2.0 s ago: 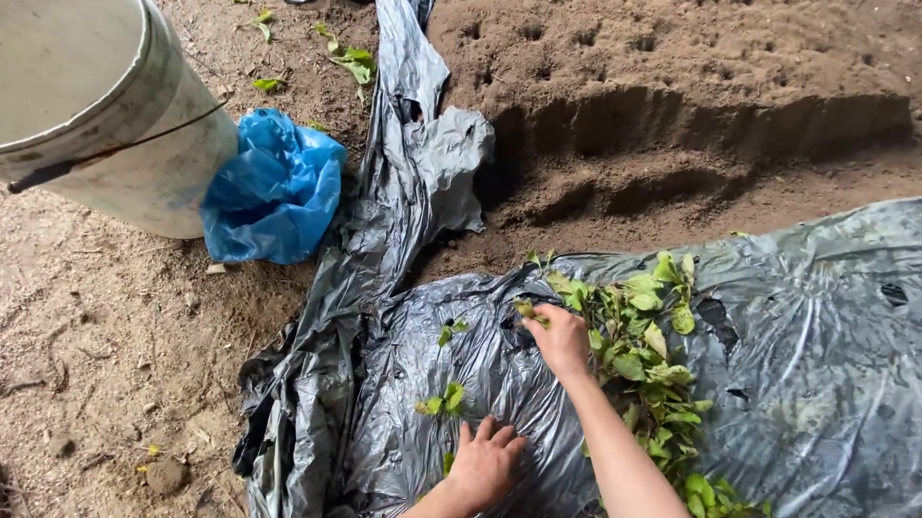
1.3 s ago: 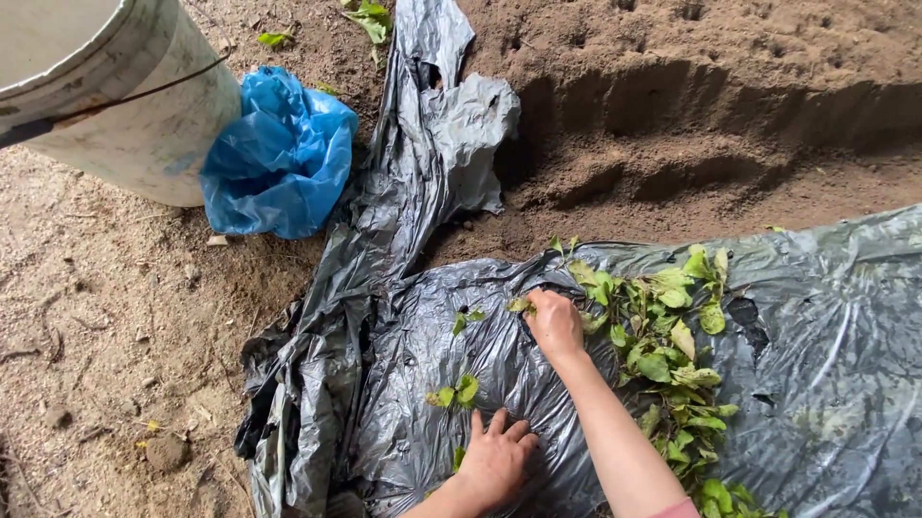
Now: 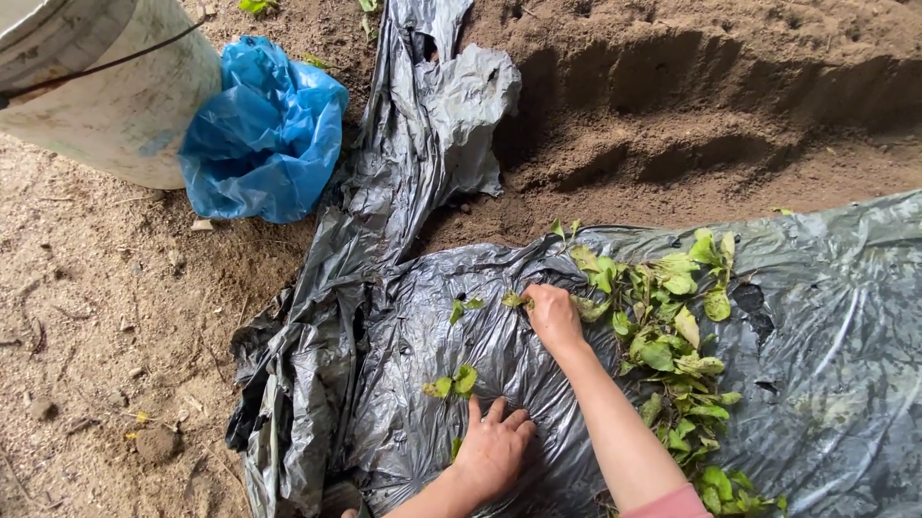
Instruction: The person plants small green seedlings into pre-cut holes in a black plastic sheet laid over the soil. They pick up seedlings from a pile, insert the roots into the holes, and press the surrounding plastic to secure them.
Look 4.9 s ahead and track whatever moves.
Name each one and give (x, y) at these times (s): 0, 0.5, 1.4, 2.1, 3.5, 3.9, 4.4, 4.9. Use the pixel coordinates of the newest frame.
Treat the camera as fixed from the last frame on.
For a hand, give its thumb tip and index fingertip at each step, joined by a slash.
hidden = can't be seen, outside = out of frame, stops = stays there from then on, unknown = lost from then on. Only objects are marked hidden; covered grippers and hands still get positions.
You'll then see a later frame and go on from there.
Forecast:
left hand: (518, 449)/(528, 427) (526, 456)/(530, 423) (519, 448)/(529, 426) (514, 450)/(530, 422) (507, 370)/(529, 354) (510, 355)/(527, 351) (508, 364)/(529, 352) (507, 363)/(528, 349)
right hand: (532, 308)/(524, 298) (546, 265)/(551, 252) (575, 239)/(576, 227) (606, 291)/(617, 288) (562, 364)/(553, 356) stops

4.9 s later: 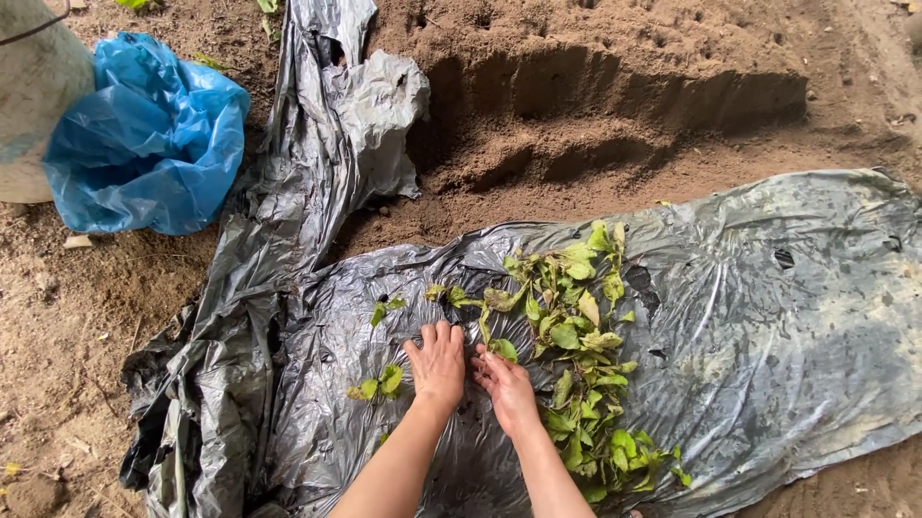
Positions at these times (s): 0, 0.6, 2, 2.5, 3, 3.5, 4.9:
green seedling: (497, 344) (524, 350) (455, 375) (460, 370) (459, 369) (452, 378) (451, 384)
left hand: (436, 361)/(455, 345) (436, 361)/(455, 338) (430, 373)/(454, 333) (437, 360)/(456, 342) (459, 352)/(467, 332) (458, 341)/(461, 319) (460, 446)/(458, 423)
right hand: (485, 355)/(478, 350) (501, 354)/(500, 352) (452, 383)/(461, 355) (466, 377)/(459, 354) (471, 378)/(463, 369) (467, 378)/(463, 371) (487, 453)/(491, 445)

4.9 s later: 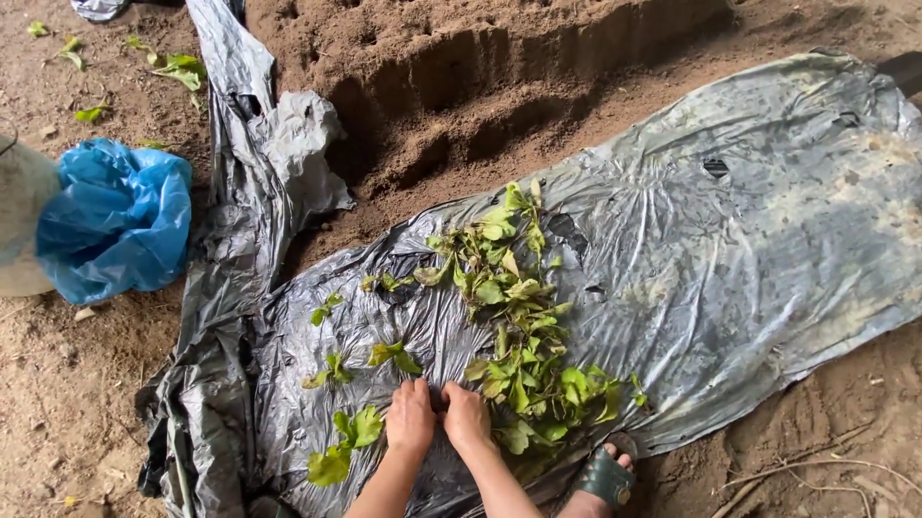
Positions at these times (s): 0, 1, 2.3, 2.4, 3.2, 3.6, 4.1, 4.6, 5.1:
broad-leaf green seedling: hidden hidden (457, 383) (452, 386) (436, 385) (426, 388) (433, 373) (427, 411) (418, 414)
left hand: (429, 414)/(422, 394) (421, 399)/(424, 390) (433, 445)/(427, 410) (431, 442)/(428, 413) (438, 468)/(431, 424) (438, 464)/(432, 423) stops
right hand: (445, 413)/(446, 404) (449, 416)/(440, 404) (444, 402)/(449, 396) (441, 403)/(448, 399) (435, 407)/(446, 411) (432, 406)/(437, 403) (429, 394)/(443, 374) (437, 413)/(432, 418) (444, 410)/(432, 417)

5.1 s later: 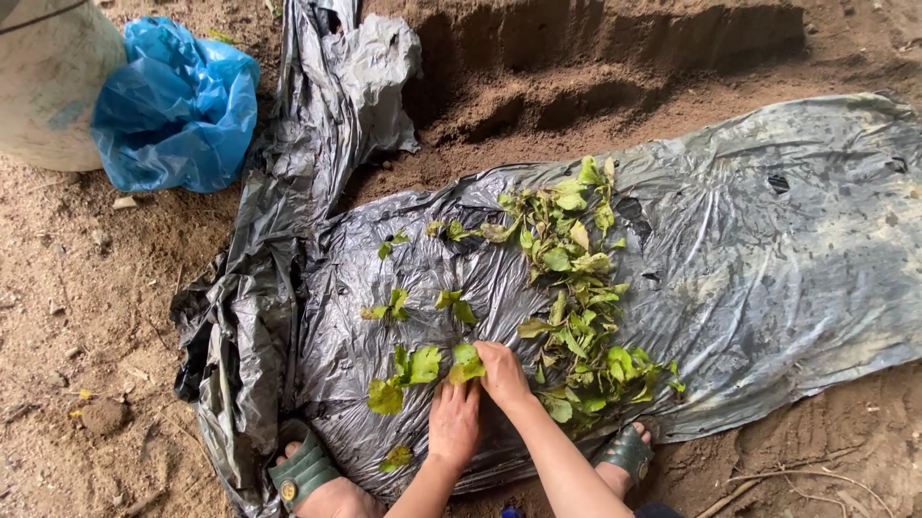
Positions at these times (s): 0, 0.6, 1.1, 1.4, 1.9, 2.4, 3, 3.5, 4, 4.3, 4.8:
long-leaf green seedling: hidden hidden hidden hidden hidden hidden (542, 326) (562, 321) (564, 361) (554, 396) (528, 403)
left hand: (473, 411)/(475, 377) (472, 411)/(474, 382) (468, 413)/(474, 383) (464, 402)/(472, 390) (478, 417)/(485, 412) (478, 418)/(485, 409) (474, 418)/(485, 403) (479, 426)/(491, 397) (477, 419)/(490, 398) (478, 414)/(486, 408) (480, 414)/(499, 412)
right hand: (489, 366)/(481, 369) (483, 354)/(489, 377) (490, 361)/(489, 374) (494, 377)/(487, 367) (492, 426)/(497, 429) (510, 425)/(500, 425) (512, 411)/(510, 416) (574, 322)/(576, 323) (570, 362)/(567, 355) (543, 397)/(545, 391) (512, 413)/(517, 418)

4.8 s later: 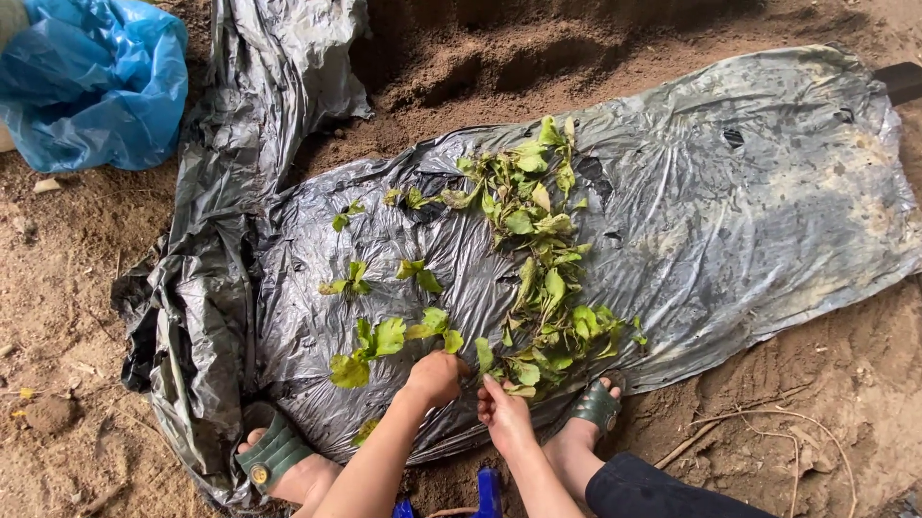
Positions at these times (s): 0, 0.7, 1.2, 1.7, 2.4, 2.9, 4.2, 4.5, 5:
long-leaf green seedling: (497, 367) (495, 371) (462, 391) (459, 392) (454, 394) (445, 399) (461, 402) stops
bunch of leafy seedlings: (547, 288) (547, 288) (547, 288) (547, 288) (547, 288) (547, 288) (671, 181) (672, 164) (672, 164)
small bunch of seedlings: (594, 327) (594, 327) (594, 327) (594, 327) (594, 327) (594, 327) (594, 327) (594, 327) (693, 190)
left hand: (451, 381)/(470, 379) (447, 365)/(463, 372) (445, 364)/(446, 367) (439, 365)/(445, 364) (440, 366)/(444, 366) (445, 370)/(441, 369) (441, 368)/(448, 362) (467, 373)/(454, 360) (500, 348)/(522, 297)
right hand: (482, 378)/(487, 382) (479, 392)/(487, 382) (463, 404)/(466, 400) (459, 404)/(464, 398) (458, 401)/(463, 394) (456, 397)/(456, 393) (658, 261)/(650, 233) (602, 350)/(589, 296) (609, 234)/(609, 191)

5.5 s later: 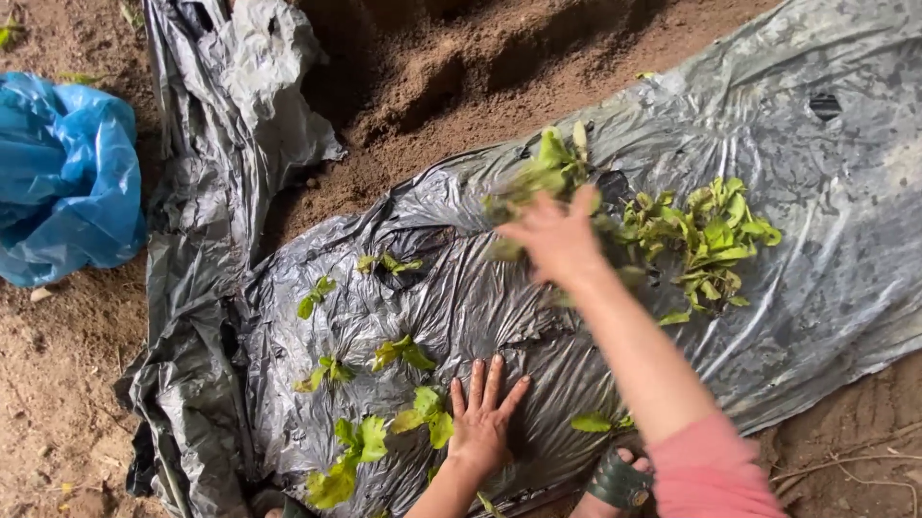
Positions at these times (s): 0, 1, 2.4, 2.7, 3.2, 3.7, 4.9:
bunch of leafy seedlings: (540, 194) (707, 280) stops
small green seedling: hidden (551, 179) (541, 270) (482, 238) hidden hidden (456, 231)
left hand: (509, 457)/(524, 377) (511, 389)/(512, 349) (459, 270)/(452, 242) (482, 324)/(470, 274) (495, 353)/(478, 293) (495, 354)/(480, 293) (526, 394)/(515, 336)
right hand: (547, 276)/(491, 229) (542, 225)/(539, 215) (535, 281)/(533, 266) (491, 245)/(486, 239) (460, 233)/(461, 238) (461, 230)/(467, 240) (617, 436)/(607, 418)

